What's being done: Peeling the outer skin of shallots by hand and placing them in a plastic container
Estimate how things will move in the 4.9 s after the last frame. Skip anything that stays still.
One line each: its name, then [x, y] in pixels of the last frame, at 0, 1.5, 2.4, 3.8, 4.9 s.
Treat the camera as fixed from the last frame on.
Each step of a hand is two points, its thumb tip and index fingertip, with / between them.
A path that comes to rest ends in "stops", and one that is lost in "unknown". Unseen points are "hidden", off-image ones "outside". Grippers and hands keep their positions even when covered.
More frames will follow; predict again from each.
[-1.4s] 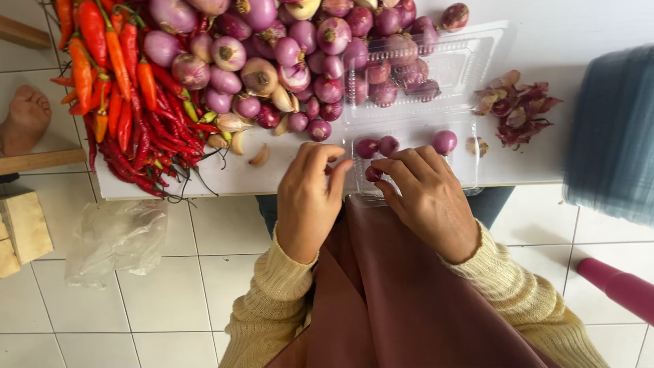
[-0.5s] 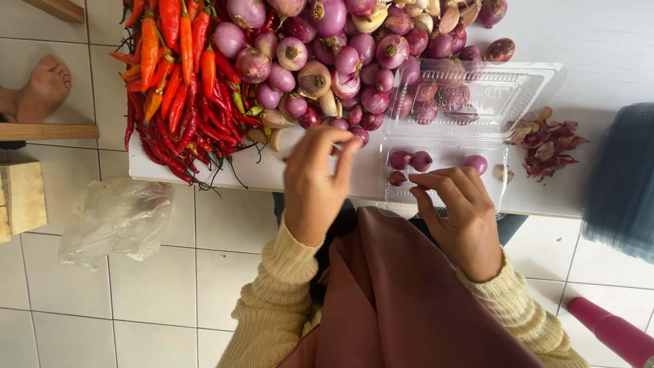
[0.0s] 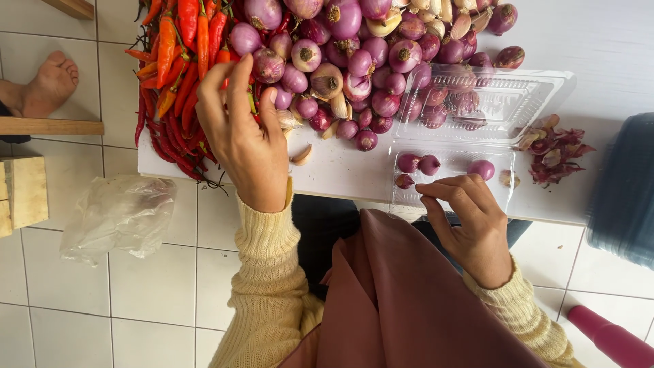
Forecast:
large purple shallot: [267, 65] [471, 182] [502, 204] [499, 191] [490, 197]
left hand: [265, 85]/[249, 60] [463, 198]/[468, 162] [492, 217]/[507, 194] [487, 209]/[502, 185] [489, 214]/[495, 184]
right hand: [427, 193]/[424, 188] [494, 216]/[512, 180] [509, 228]/[531, 210] [561, 180]/[563, 164] [504, 204]/[508, 193]

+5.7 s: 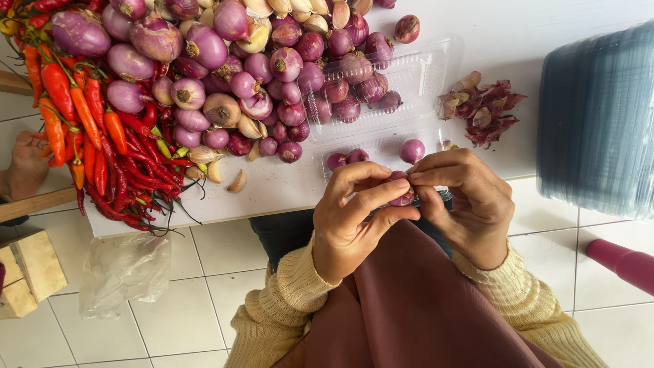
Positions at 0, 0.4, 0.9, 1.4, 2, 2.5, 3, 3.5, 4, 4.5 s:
large purple shallot: [401, 189] [399, 185] [406, 188] [403, 187] [396, 173] [337, 165] [386, 180] [407, 168] [413, 158] [415, 154]
left hand: [413, 210]/[400, 183] [409, 199]/[400, 177] [413, 207]/[409, 183] [407, 204]/[408, 182] [402, 190]/[397, 161] [342, 186]/[327, 153] [381, 196]/[372, 165] [397, 188]/[392, 157] [408, 173]/[405, 141] [420, 168]/[420, 135]
right hand: [420, 184]/[417, 182] [415, 194]/[419, 183] [427, 187]/[430, 194] [421, 192]/[425, 194] [418, 181]/[422, 183] [365, 171]/[372, 174] [423, 182]/[433, 184] [496, 131]/[499, 124] [472, 131]/[479, 131] [434, 160]/[435, 154]

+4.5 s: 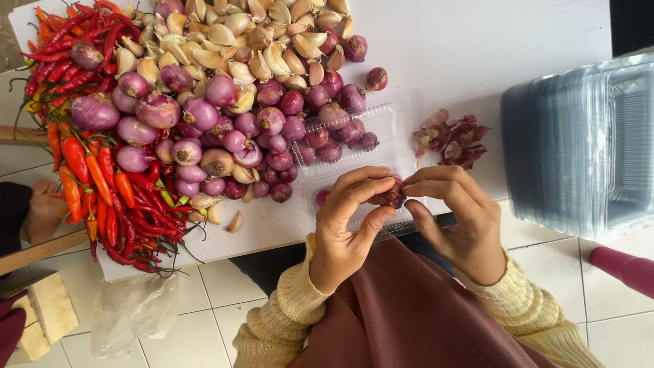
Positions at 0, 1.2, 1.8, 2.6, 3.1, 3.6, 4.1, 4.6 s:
large purple shallot: [389, 192] [388, 206] [391, 208] [379, 209] [373, 213] [373, 199] [373, 191] [382, 203]
left hand: [393, 206]/[390, 177] [391, 220]/[391, 193] [394, 224]/[396, 197] [389, 225]/[373, 189] [367, 224]/[372, 191] [376, 220]/[359, 189] [365, 213]/[363, 176] [387, 218]/[373, 189]
right hand: [407, 197]/[408, 190] [406, 204]/[403, 196] [416, 202]/[413, 203] [420, 200]/[428, 195] [434, 193]/[428, 198] [465, 152]/[449, 144] [477, 151]/[457, 132] [394, 208]/[396, 191]

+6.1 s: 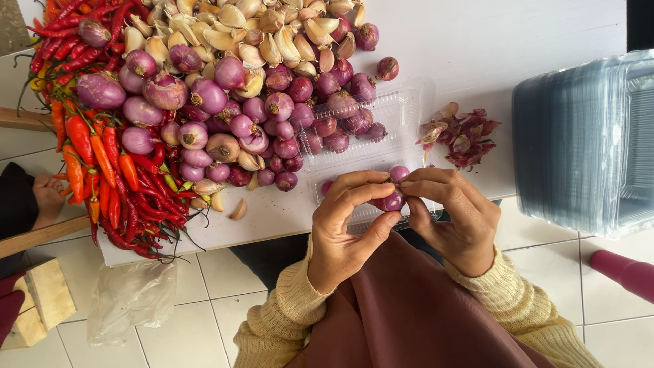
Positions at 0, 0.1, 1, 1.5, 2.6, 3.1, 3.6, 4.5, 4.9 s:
left hand: [400, 213]/[388, 184] [399, 213]/[389, 184] [397, 209]/[398, 183] [394, 205]/[391, 174] [393, 200]/[401, 185] [396, 207]/[396, 194] [394, 214]/[380, 187] [377, 206]/[375, 173] [386, 211]/[381, 192]
right hand: [407, 194]/[404, 188] [409, 191]/[403, 188] [407, 192]/[401, 187] [408, 192]/[404, 188] [409, 190]/[407, 186] [423, 183]/[422, 190] [415, 194]/[424, 191] [478, 150]/[463, 144] [404, 215]/[409, 190]

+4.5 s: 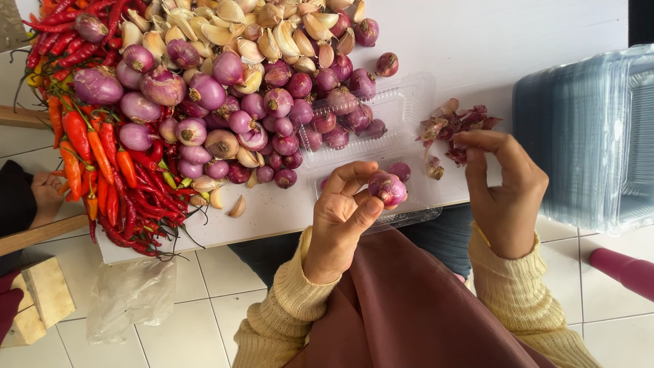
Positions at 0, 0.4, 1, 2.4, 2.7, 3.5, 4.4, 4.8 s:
large purple shallot: [387, 190] [394, 196] [388, 200] [384, 206] [388, 208] [395, 206] [389, 197] [391, 196]
left hand: [377, 202]/[375, 169] [386, 208]/[381, 188] [402, 223]/[379, 184] [405, 233]/[368, 193] [407, 234]/[372, 194] [409, 229]/[386, 193] [385, 211]/[377, 181] [394, 217]/[375, 183]
right hand: [479, 146]/[463, 141] [404, 211]/[409, 187] [397, 206]/[395, 188] [400, 208]/[402, 201] [402, 203]/[403, 198] [425, 198]/[422, 197] [431, 194]/[442, 188] [403, 211]/[416, 186]

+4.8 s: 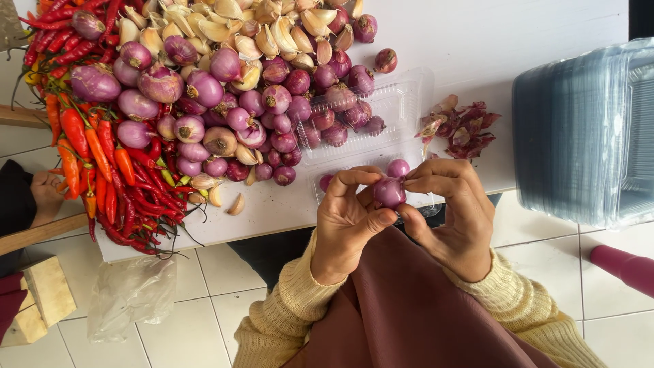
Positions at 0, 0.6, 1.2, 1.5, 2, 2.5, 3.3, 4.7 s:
left hand: [392, 214]/[374, 180] [395, 216]/[367, 186] [393, 217]/[370, 184] [386, 206]/[373, 170] [402, 212]/[379, 162] [388, 205]/[385, 163] [397, 211]/[385, 168] [401, 205]/[394, 172]
right hand: [401, 207]/[414, 182] [408, 194]/[409, 185] [417, 190]/[422, 183] [419, 196]/[412, 180] [402, 188]/[404, 176] [417, 185]/[416, 178] [436, 187]/[430, 172] [411, 183]/[409, 183]

